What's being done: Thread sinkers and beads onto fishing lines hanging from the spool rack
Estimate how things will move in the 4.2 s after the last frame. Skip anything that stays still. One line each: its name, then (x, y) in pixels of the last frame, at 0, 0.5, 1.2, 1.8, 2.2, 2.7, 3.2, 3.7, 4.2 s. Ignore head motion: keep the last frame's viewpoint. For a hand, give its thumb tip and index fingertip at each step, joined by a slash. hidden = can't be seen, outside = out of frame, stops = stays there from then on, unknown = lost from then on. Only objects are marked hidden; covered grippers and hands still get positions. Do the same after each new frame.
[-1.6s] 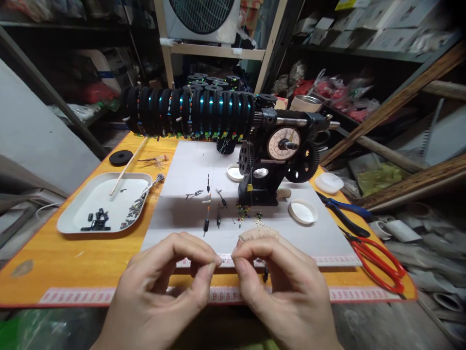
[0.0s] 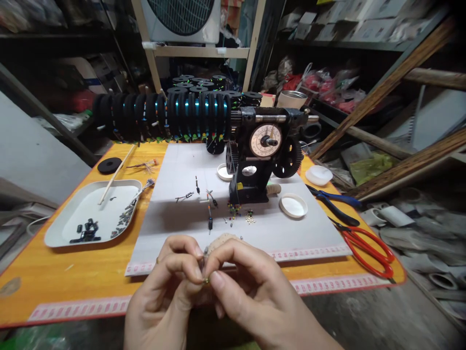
fishing line with black sinker and beads: (210, 223) (202, 221) (200, 225) (203, 219) (208, 223) (224, 220) (229, 220) (234, 220) (236, 222)
left hand: (197, 267)/(199, 285) (196, 268)/(206, 279) (196, 270)/(204, 276) (201, 275)/(208, 272) (193, 262)/(201, 267) (200, 253)/(203, 261) (198, 253)/(203, 260) (196, 252)/(203, 259) (195, 255)/(202, 260)
right hand: (213, 277)/(208, 286) (218, 265)/(218, 283) (225, 275)/(215, 274) (227, 275)/(224, 282) (223, 258)/(217, 261) (227, 255)/(225, 258) (234, 253)/(231, 257) (243, 256)/(237, 257) (242, 259)/(238, 257)

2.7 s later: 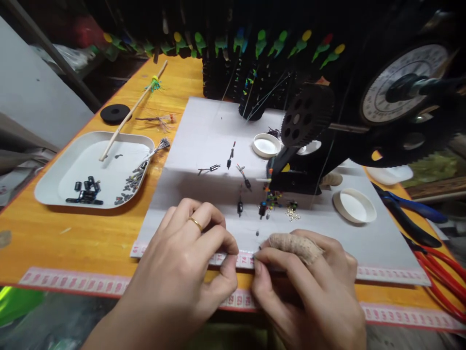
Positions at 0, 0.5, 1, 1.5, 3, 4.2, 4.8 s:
fishing line with black sinker and beads: (262, 209) (269, 210) (276, 212) (276, 214) (278, 227) (292, 235) (268, 242)
left hand: (226, 246)/(230, 257) (223, 244)/(229, 256) (220, 243)/(230, 254) (218, 246)/(228, 255) (244, 305)/(294, 295) (342, 342)/outside (325, 316)/(278, 298)
right hand: (263, 256)/(259, 259) (271, 255)/(268, 260) (281, 259)/(276, 260) (278, 261)/(275, 259) outside unknown

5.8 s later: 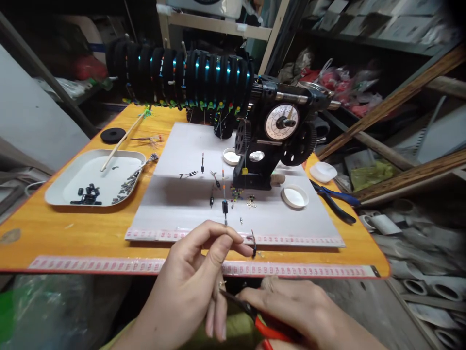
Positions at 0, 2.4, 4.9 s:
fishing line with black sinker and beads: (225, 207) (223, 199) (187, 197)
left hand: (231, 235)/(239, 248) (202, 147)/(200, 138) (156, 265)/(151, 273)

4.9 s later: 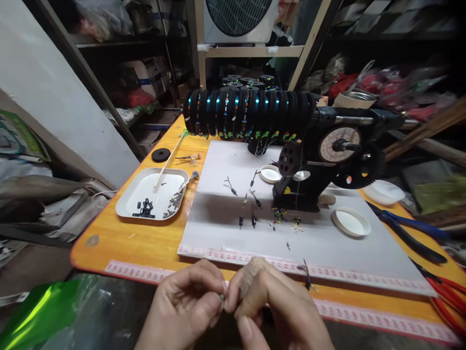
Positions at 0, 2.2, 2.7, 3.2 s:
fishing line with black sinker and beads: (241, 221) (250, 223) stops
right hand: (239, 319)/(253, 343) (253, 337)/outside (254, 333)/outside (257, 333)/outside

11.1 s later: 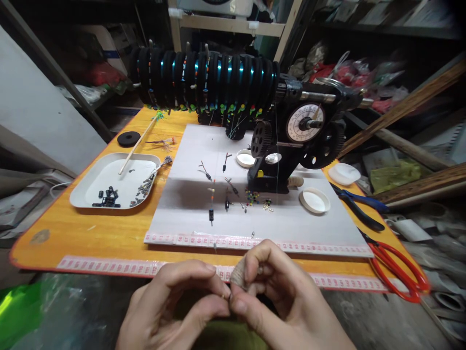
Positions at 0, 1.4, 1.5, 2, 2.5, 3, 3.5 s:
fishing line with black sinker and beads: (211, 215) (252, 216) (235, 219) (225, 221) (213, 217) (222, 220) (224, 219)
right hand: (226, 294)/(249, 287) (291, 272)/(303, 285) (297, 268)/(299, 276) (280, 261)/(308, 263) (280, 261)/(274, 278) (260, 265)/(246, 277) (251, 246)/(242, 239)

